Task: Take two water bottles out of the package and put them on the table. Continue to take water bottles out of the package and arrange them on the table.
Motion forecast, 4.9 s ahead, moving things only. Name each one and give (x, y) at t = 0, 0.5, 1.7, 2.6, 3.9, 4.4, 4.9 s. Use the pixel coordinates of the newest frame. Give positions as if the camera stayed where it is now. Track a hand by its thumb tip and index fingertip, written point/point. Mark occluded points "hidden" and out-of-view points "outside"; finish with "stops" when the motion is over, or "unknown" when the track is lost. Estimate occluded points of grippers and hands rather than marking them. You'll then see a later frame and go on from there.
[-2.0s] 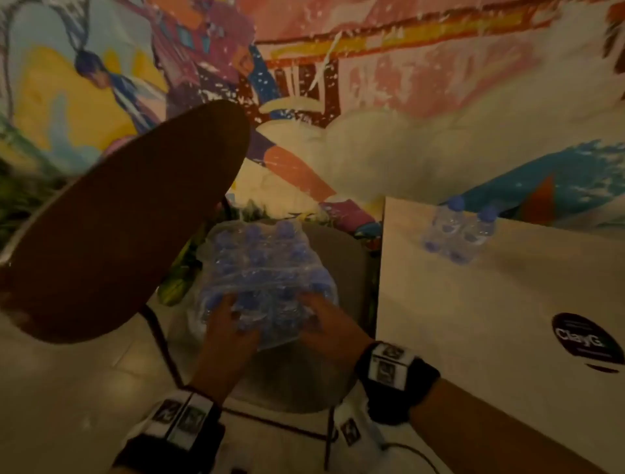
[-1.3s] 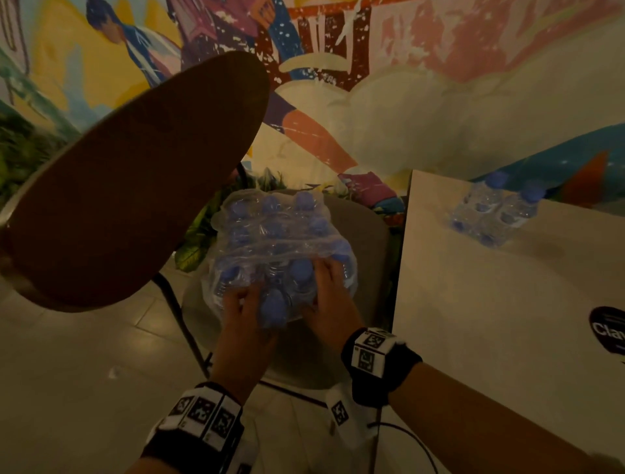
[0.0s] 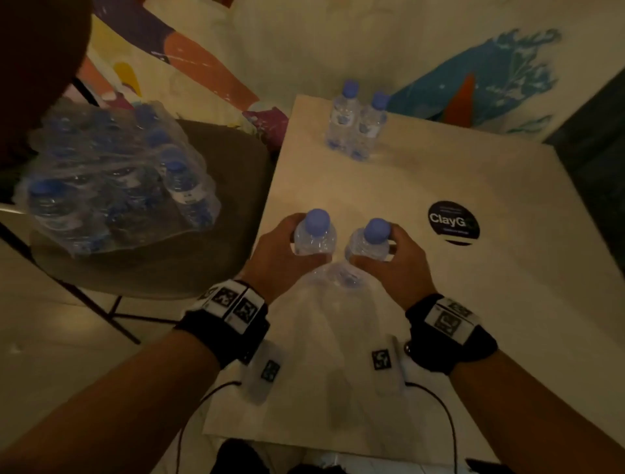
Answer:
blue-capped water bottle: (63, 215) (63, 215) (89, 211) (419, 285) (412, 246) stops
blue-capped water bottle: (189, 193) (189, 193) (165, 194) (465, 296) (450, 254) stops
blue-capped water bottle: hidden hidden hidden hidden (113, 174) (115, 162) (124, 205)
blue-capped water bottle: hidden hidden hidden hidden (157, 163) (164, 160) (160, 188)
clear plastic bottle package: (119, 178) (119, 178) (119, 178) (119, 178) (120, 174) (133, 178) (133, 178)
left hand: (332, 255)/(316, 214) (314, 254)/(290, 217) (101, 219)/(83, 195) (430, 271)/(446, 243) (137, 222)/(135, 203) (142, 176)/(134, 175) (140, 219)/(121, 191)
right hand: (352, 252)/(369, 229) (358, 241)/(383, 207) (142, 200)/(154, 176) (461, 286)/(469, 267) (192, 221)/(185, 206) (146, 173)/(174, 157) (146, 206)/(169, 175)

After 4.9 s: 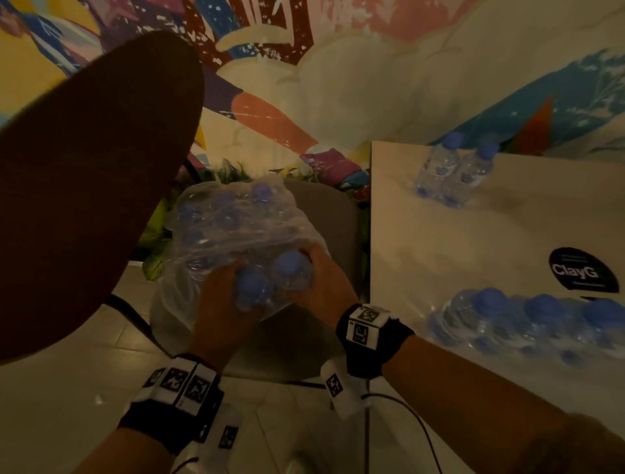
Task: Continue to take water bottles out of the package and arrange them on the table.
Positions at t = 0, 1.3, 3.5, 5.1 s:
blue-capped water bottle: (252, 287) (488, 365) stops
blue-capped water bottle: (292, 271) (544, 372) stops
left hand: (273, 304)/(248, 273) (489, 397)/(432, 329) outside (254, 311)/(237, 283)
right hand: (281, 292)/(294, 254) (596, 391)/(608, 337) outside (277, 313)/(275, 290)

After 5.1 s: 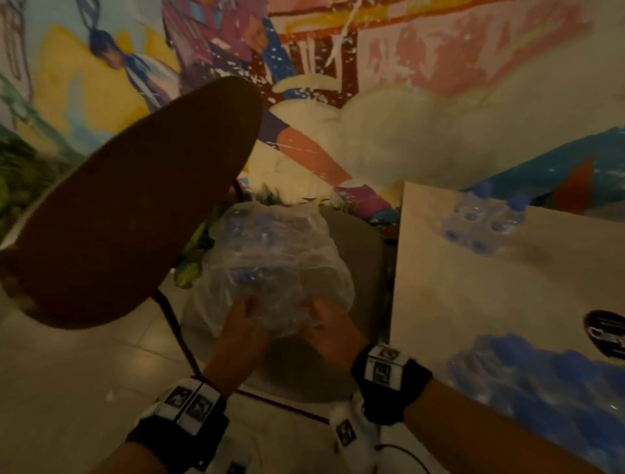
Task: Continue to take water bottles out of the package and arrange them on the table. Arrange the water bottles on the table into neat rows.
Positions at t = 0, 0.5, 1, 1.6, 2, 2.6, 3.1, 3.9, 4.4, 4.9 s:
blue-capped water bottle: (483, 360) (483, 360) (483, 360) (483, 360) (483, 360) (483, 360) (491, 357) (547, 267) (551, 228) (574, 227)
blue-capped water bottle: (532, 365) (532, 365) (532, 365) (532, 365) (532, 365) (532, 365) (531, 364) (587, 270) (567, 237) (566, 236)
blue-capped water bottle: (237, 235) (247, 272) (254, 301) outside outside outside stops
blue-capped water bottle: (265, 235) (282, 264) (299, 294) outside outside outside stops

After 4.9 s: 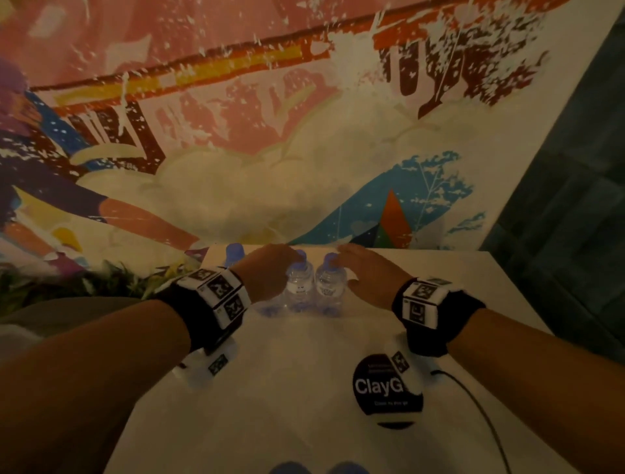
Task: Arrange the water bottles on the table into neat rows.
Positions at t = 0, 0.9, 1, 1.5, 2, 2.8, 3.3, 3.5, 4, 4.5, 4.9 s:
blue-capped water bottle: (290, 468) outside (321, 465) (367, 305) (362, 289) (364, 282) stops
blue-capped water bottle: (349, 468) outside (380, 444) (403, 304) (392, 290) (395, 283) stops
blue-capped water bottle: outside outside outside outside outside outside outside outside (221, 314) (225, 299) (225, 299)
blue-capped water bottle: outside outside outside outside outside outside outside outside (255, 317) (258, 312) (258, 312)
left hand: (285, 269)/(304, 257) outside/(328, 470) (325, 443)/(341, 435) (373, 283)/(379, 288) (370, 266)/(374, 261) outside outside (162, 457)/(184, 438) (217, 290)/(209, 295) (218, 306)/(224, 268) outside/(277, 450)
right hand: (352, 277)/(328, 259) (374, 455)/(356, 441) (392, 419)/(374, 409) (409, 287)/(397, 280) (401, 273)/(385, 263) outside outside (216, 449)/(209, 442) (247, 295)/(244, 293) (259, 300)/(255, 272) (307, 413)/(303, 378)

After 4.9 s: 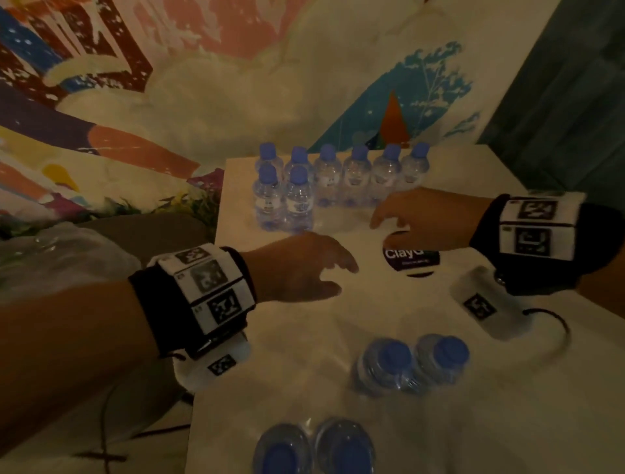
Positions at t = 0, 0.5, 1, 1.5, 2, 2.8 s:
blue-capped water bottle: (383, 366) (374, 369) (344, 254) (331, 201) stops
blue-capped water bottle: (438, 360) (428, 371) (390, 249) (363, 194) stops
left hand: (345, 287)/(362, 264) (401, 374)/(411, 360) (367, 219)/(372, 212) (344, 167)/(339, 170) (322, 224)/(323, 203) outside/(321, 424)
right hand: (379, 240)/(368, 223) (442, 375)/(422, 355) (395, 231)/(388, 225) (366, 171)/(358, 169) (415, 225)/(404, 200) outside/(320, 449)

